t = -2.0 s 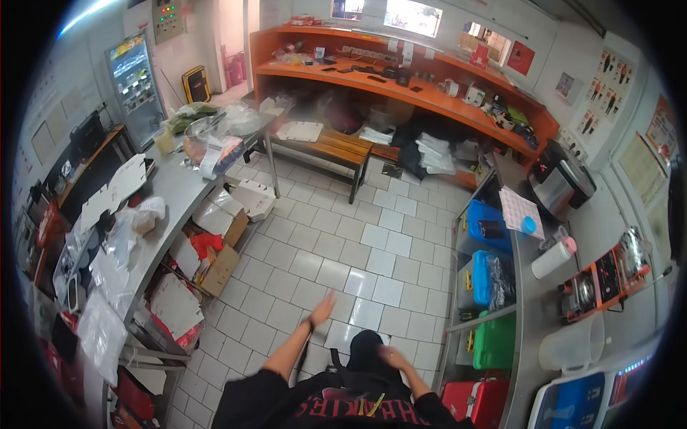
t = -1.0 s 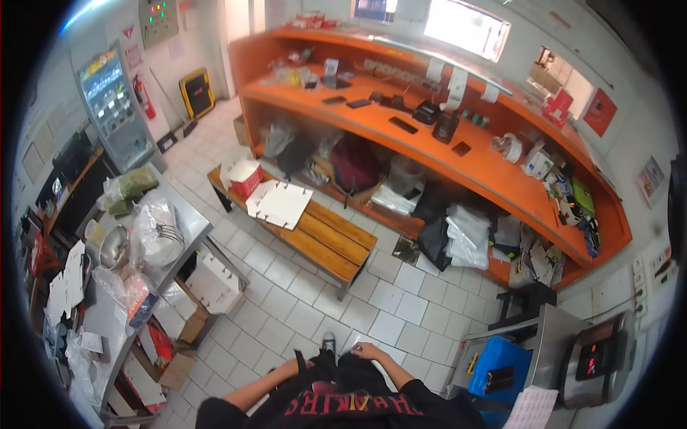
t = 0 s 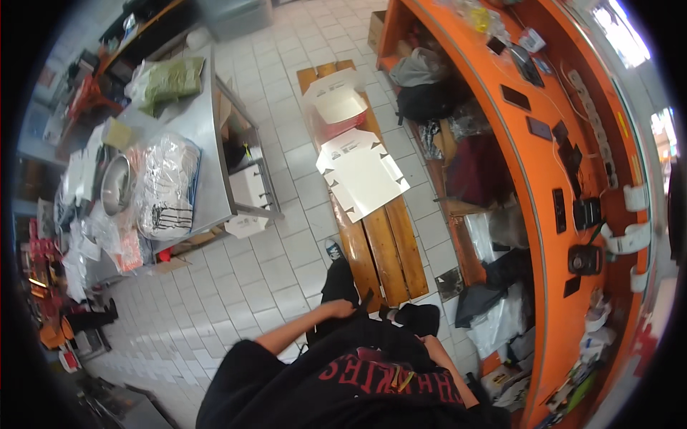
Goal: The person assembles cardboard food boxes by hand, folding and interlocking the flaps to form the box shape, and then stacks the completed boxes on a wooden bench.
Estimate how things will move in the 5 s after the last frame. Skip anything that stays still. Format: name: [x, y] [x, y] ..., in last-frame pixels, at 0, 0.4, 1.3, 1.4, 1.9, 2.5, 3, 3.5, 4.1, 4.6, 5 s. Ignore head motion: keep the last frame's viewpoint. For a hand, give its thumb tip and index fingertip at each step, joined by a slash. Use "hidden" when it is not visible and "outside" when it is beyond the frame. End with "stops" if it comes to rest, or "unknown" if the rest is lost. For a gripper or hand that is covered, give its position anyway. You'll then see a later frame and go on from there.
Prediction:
red and white cardboard food box: [363, 175] [363, 175] [364, 167] [364, 169] [365, 169] [370, 163] [365, 158] [371, 164] [363, 172] [363, 182] [364, 179]
left hand: [356, 311]/[348, 314] [364, 275]/[361, 291] [351, 196]/[339, 187] [346, 195]/[339, 186] [347, 191]/[337, 184] [337, 185]/[341, 182] [345, 181]/[345, 175] [354, 192]/[345, 189] [344, 207]/[340, 201] [347, 202]/[344, 194] [358, 194]/[352, 193]
right hand: [413, 335]/[415, 345] [420, 291]/[431, 303] [396, 168]/[399, 158] [397, 170]/[401, 162] [399, 167]/[399, 160] [411, 153]/[408, 146] [414, 157]/[416, 147] [418, 167]/[419, 161] [398, 175]/[395, 171] [401, 182]/[399, 172] [387, 228]/[379, 219]

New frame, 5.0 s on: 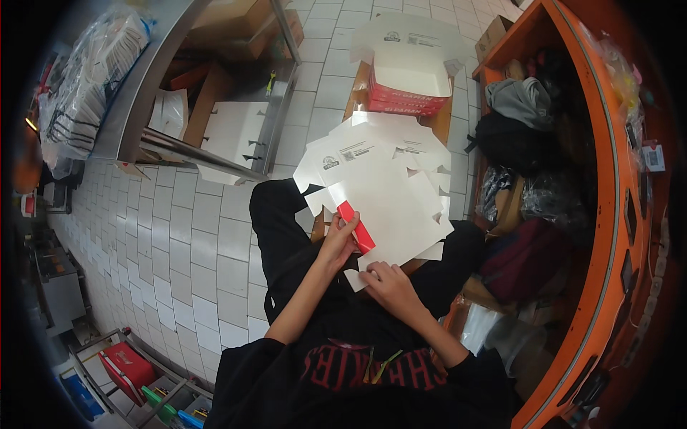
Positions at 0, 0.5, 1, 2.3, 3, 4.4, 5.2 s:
red and white cardboard food box: [378, 204] [376, 191] [425, 198] [398, 226] [379, 230] [337, 225] [349, 238]
left hand: [358, 215]/[352, 206] [383, 241]/[359, 221] [390, 274]/[401, 220] [366, 259]/[342, 207] [344, 252]/[328, 206] [345, 226]/[341, 210] [350, 243]/[349, 216]
right hand: [371, 292]/[366, 273] [383, 261]/[387, 260] [445, 232]/[424, 225] [424, 264]/[419, 251] [400, 250]/[410, 237] [364, 287]/[358, 263] [381, 276]/[409, 242]

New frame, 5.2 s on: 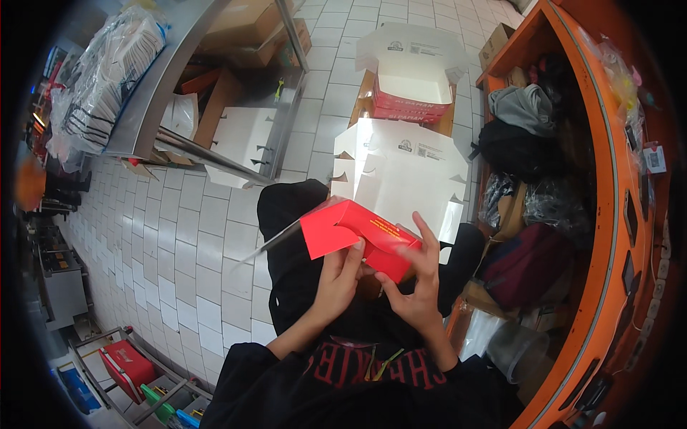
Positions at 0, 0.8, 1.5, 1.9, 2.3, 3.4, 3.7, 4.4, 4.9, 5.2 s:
red and white cardboard food box: [349, 234] [370, 192] [384, 194] [405, 201] [402, 221] [388, 216] [379, 218] stops
white smartphone with charging cable: hidden hidden [632, 137] [632, 137] [632, 137] [632, 137] [632, 137] [628, 137] [639, 153] [659, 160]
left hand: [350, 239]/[349, 215] [327, 217]/[328, 198] [360, 214]/[358, 205] [359, 207]/[367, 203] [367, 220]/[384, 216] [379, 243]/[384, 229] [335, 229]/[332, 214] [304, 229]/[300, 223] [311, 225]/[307, 218] [310, 224]/[307, 216]
right hand: [379, 272]/[404, 236] [407, 253]/[419, 225] [394, 253]/[422, 223] [397, 253]/[425, 221] [395, 260]/[429, 230] [404, 242]/[418, 229] [418, 248]/[420, 244] [629, 146]/[631, 149] [651, 156]/[641, 159] [669, 185]/[656, 175]

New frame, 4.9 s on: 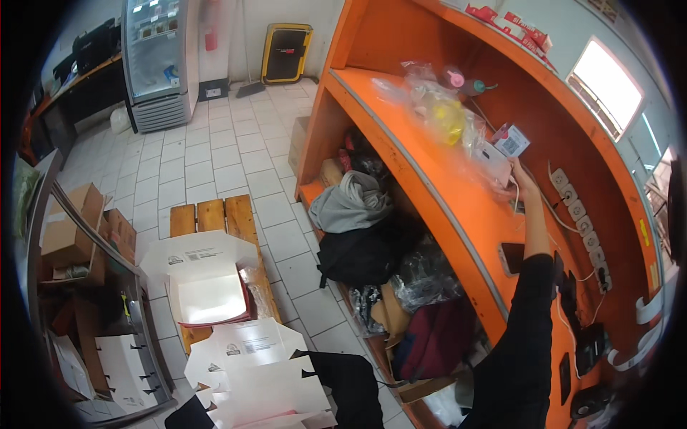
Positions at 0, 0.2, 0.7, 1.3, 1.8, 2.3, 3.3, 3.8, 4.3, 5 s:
red and white cardboard food box: [268, 415] [268, 415] [268, 415] [268, 415] [268, 415] [270, 423] [273, 421] [287, 380] [302, 363] [230, 278]
red and white cardboard food box: [254, 373] [254, 373] [254, 373] [254, 373] [254, 373] [254, 373] [254, 373] [254, 373] [249, 395] [242, 403]
white smartphone with charging cable: [493, 163] [524, 156] [558, 163] [509, 187] [507, 181] [500, 220] [500, 220] hidden hidden hidden
left hand: outside outside outside outside outside outside/[235, 423] outside/[241, 426] [234, 417]/[227, 409] [250, 411]/[208, 401] [181, 298]/[172, 290]
right hand: [509, 156]/[498, 165] [549, 169]/[527, 172] [581, 183]/[556, 176] [526, 179]/[507, 189] [475, 201]/[495, 192] [336, 421]/[338, 406] [309, 415]/[309, 404] [327, 396]/[327, 392] [332, 387]/[331, 382] [277, 273]/[276, 264]

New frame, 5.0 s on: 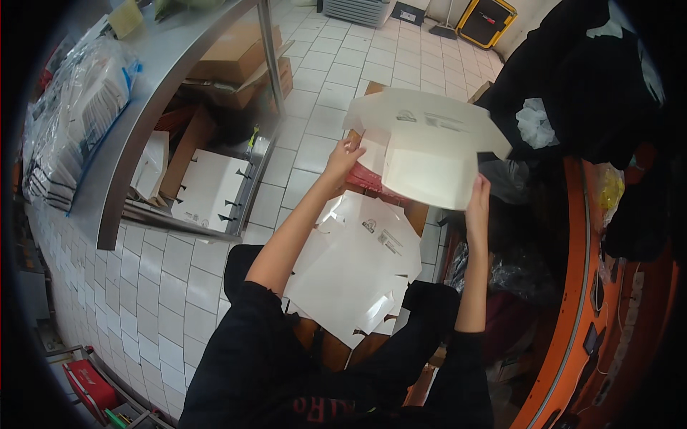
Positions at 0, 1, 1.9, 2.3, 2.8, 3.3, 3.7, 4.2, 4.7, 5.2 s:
red and white cardboard food box: [429, 161] [397, 145] [391, 151] [398, 152] stops
red and white cardboard food box: [352, 266] [352, 266] [352, 266] [352, 266] [352, 266] [352, 266] [351, 279] [352, 278] [384, 321] [348, 291]
left hand: [363, 151]/[351, 141] [351, 147]/[354, 133] [352, 148]/[358, 123] [356, 151]/[360, 122] [352, 156]/[349, 130] [356, 161]/[350, 161] [319, 211]/[320, 206] [273, 274]/[255, 255] [318, 320]/[322, 294] [310, 300]/[317, 293]
right hand: [479, 179]/[472, 174] [421, 174]/[426, 168] [426, 158]/[426, 153] [421, 159]/[424, 159] [431, 163]/[436, 165] [440, 174]/[430, 180] [394, 247]/[409, 233] [434, 271]/[435, 265] [490, 274]/[508, 251] [384, 319]/[401, 301]

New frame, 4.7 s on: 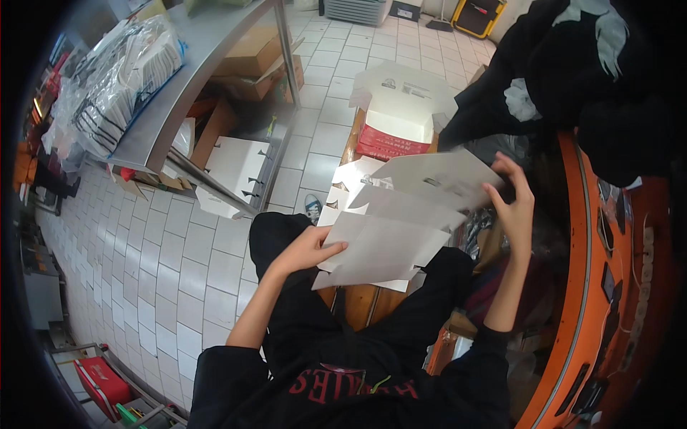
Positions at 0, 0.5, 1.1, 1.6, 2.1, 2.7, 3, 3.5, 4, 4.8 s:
red and white cardboard food box: [403, 218] [367, 239] [369, 236] [384, 231] [405, 234] [421, 230] [420, 243] [373, 252] [376, 249] [328, 234]
left hand: [343, 250]/[345, 229] [333, 247]/[338, 247] [360, 249]/[353, 242] [379, 278]/[358, 234] [362, 285]/[379, 238] [383, 285]/[389, 232] [393, 292]/[390, 235] [310, 255]/[311, 227] [355, 263]/[350, 240] [321, 220]/[329, 213]
right hand: [489, 186]/[500, 163] [404, 274]/[418, 256] [365, 307]/[367, 298] [373, 282]/[376, 286] [425, 248]/[423, 235] [421, 267]/[428, 258] [413, 264]/[419, 255] [441, 287]/[427, 267] [391, 266]/[400, 253] [370, 284]/[374, 259]

